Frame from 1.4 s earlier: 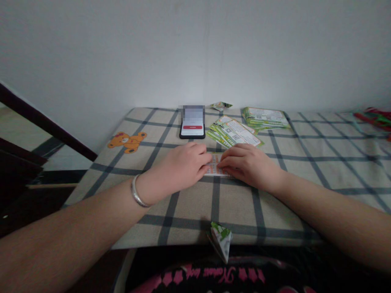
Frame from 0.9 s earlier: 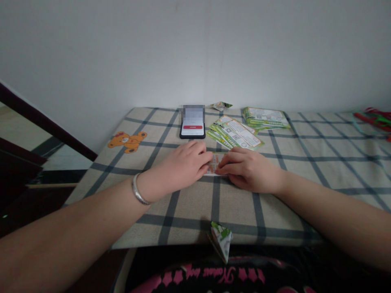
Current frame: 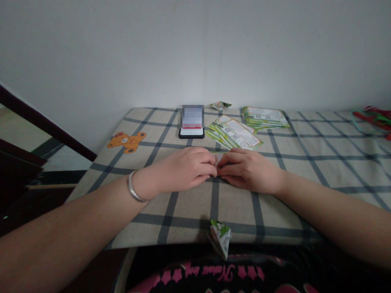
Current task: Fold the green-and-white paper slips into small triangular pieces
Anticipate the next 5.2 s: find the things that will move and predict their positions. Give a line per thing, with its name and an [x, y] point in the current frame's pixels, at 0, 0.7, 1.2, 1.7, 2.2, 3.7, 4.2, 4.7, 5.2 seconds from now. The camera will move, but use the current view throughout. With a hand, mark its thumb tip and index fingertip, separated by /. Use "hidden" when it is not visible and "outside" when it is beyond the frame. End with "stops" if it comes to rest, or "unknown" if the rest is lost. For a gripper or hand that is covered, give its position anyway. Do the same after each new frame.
left hand: [209, 176]/[213, 178] [200, 174]/[201, 178] [192, 169]/[195, 178] [199, 175]/[207, 179] [199, 175]/[206, 179] [193, 171]/[198, 181] [189, 170]/[193, 182] [203, 174]/[211, 164] [204, 167]/[206, 168]
right hand: [222, 178]/[215, 176] [224, 178]/[215, 177] [223, 179]/[214, 176] [223, 178]/[213, 175] [224, 179]/[214, 178] [247, 180]/[243, 184] [249, 175]/[245, 182] [237, 179]/[226, 168] [238, 175]/[227, 169]

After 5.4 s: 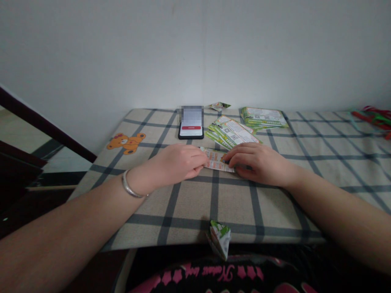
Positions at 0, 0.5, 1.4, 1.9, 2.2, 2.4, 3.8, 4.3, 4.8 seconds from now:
green-and-white printed paper slip: [216, 160] [220, 161] [220, 163] [221, 166] [221, 168] [221, 168] [220, 164] stops
left hand: [201, 165]/[204, 166] [202, 162]/[203, 157] [206, 163]/[210, 157] [210, 163]/[215, 159] [215, 165]/[218, 161] [215, 165]/[217, 163] [207, 160]/[211, 155] [206, 159]/[210, 159] [206, 158]/[209, 158]
right hand: [237, 169]/[229, 170] [237, 172]/[233, 174] [230, 170]/[226, 168] [224, 165]/[222, 163] [223, 164]/[223, 163] [222, 165]/[226, 165] [225, 161]/[224, 159] [225, 163]/[224, 158] [227, 160]/[224, 159]

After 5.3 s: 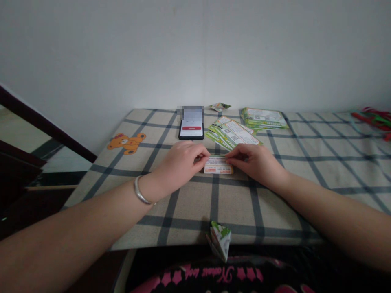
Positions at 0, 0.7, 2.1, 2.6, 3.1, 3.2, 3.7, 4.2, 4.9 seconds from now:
left hand: [205, 159]/[206, 160] [206, 160]/[207, 160] [205, 167]/[215, 171] [196, 173]/[209, 175] [200, 176]/[209, 176] [198, 179]/[211, 176] [199, 174]/[212, 178] [199, 178]/[211, 182] [200, 178]/[201, 182]
right hand: [228, 160]/[226, 161] [225, 160]/[225, 160] [229, 163]/[219, 168] [223, 173]/[219, 174] [223, 176]/[218, 174] [223, 175]/[219, 174] [222, 176]/[220, 173] [222, 175]/[219, 172] [220, 183]/[210, 180]

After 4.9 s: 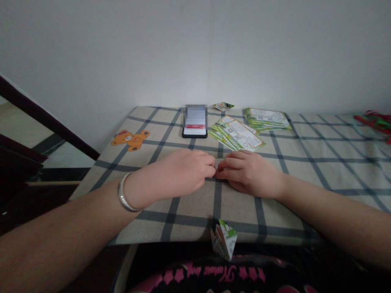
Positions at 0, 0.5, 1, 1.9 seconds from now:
left hand: [204, 175]/[205, 179] [204, 179]/[208, 180] [200, 177]/[208, 181] [195, 167]/[205, 179]
right hand: [224, 180]/[214, 177] [227, 179]/[223, 179] [237, 181]/[232, 183] [249, 177]/[241, 183]

